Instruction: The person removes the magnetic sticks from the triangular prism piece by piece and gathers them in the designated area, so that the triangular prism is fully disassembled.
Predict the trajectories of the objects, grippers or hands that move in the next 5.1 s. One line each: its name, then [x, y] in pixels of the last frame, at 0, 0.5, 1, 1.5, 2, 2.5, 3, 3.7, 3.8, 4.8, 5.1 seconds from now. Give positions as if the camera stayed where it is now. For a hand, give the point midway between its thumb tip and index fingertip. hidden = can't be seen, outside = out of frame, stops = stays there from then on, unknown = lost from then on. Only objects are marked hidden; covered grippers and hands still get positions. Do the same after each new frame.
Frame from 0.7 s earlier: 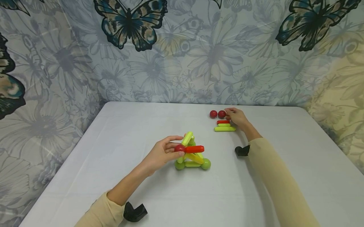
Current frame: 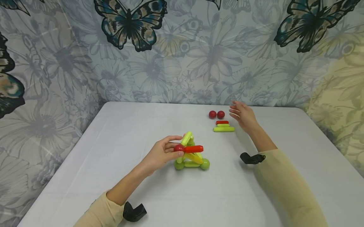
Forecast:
short red magnetic stick: [194, 149] [194, 149] [194, 149] [194, 149] [193, 148] [197, 144] [208, 129] [223, 136] [224, 136] [226, 133] [226, 132]
right hand: [240, 101] [228, 110] [211, 125] [200, 147] [198, 148] [201, 141] [214, 126] [230, 133] [231, 134] [236, 132] [238, 132]

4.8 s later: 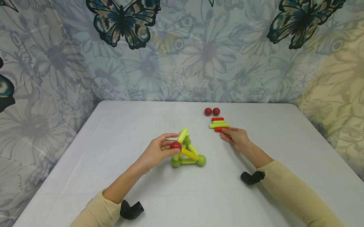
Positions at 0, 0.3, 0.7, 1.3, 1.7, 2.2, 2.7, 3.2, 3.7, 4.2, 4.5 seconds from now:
right hand: [231, 129] [233, 129] [231, 129] [227, 129] [214, 127] [193, 132] [188, 135] [189, 135] stops

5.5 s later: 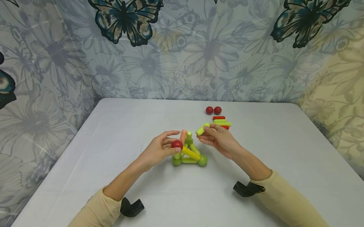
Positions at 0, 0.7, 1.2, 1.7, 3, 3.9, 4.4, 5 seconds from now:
short lime green magnetic stick: [202, 129] [217, 133] [223, 132] [224, 131] hidden [223, 131] stops
right hand: [209, 128] [225, 131] [230, 131] [231, 131] [220, 129] [192, 137] [193, 134] [193, 132]

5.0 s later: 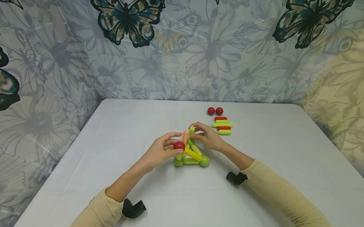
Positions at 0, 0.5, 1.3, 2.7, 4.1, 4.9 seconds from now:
short lime green magnetic stick: [192, 132] [199, 128] [213, 139] [227, 136] stops
right hand: [195, 133] [203, 129] [220, 137] [235, 135] [234, 130] [189, 138]

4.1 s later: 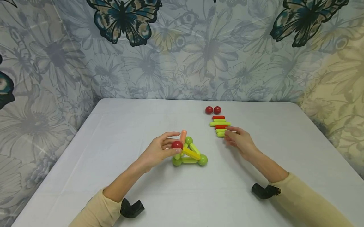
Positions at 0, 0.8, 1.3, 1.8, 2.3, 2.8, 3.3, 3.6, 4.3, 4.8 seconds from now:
long peach magnetic stick: [183, 137] [183, 137] [183, 137] [187, 134] [200, 136] [214, 141] [221, 140] [224, 139] stops
right hand: [232, 129] [187, 137] [184, 137] [191, 129] [209, 128] [224, 137] [233, 138] [236, 137] [239, 135] [225, 128]

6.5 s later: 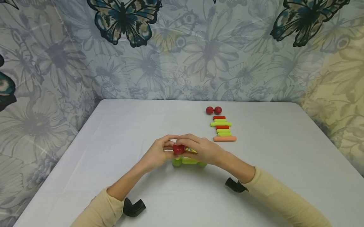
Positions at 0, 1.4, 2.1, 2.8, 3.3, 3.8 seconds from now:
red magnetic ball: [179, 149] [220, 114] [232, 112] [226, 112] stops
right hand: [183, 153] [227, 111] [238, 109] [234, 109] [233, 106] [234, 105]

